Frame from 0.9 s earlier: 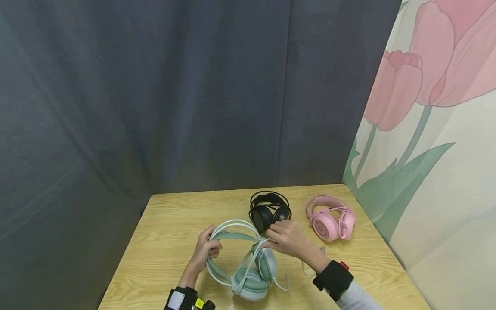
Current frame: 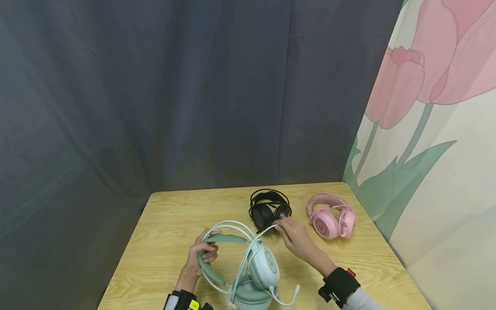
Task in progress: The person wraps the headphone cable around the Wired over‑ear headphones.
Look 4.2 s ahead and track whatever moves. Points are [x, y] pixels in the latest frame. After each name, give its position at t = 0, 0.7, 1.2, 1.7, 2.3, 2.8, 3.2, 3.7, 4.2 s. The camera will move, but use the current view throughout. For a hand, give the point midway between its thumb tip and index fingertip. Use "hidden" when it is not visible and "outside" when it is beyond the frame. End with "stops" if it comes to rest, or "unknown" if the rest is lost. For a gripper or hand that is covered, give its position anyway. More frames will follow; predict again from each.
mint green over-ear headphones with cable: [243, 265] [247, 251] [246, 230] [248, 228] [239, 223] [239, 232] [235, 237] [245, 257] [247, 264]
left hand: [222, 242] [221, 233] [217, 221] [220, 221] [216, 222] [216, 226] [213, 228] [229, 234] [231, 237]
right hand: [280, 227] [270, 255] [262, 264] [257, 265] [255, 267] [259, 266] [275, 259] [264, 248] [259, 244]

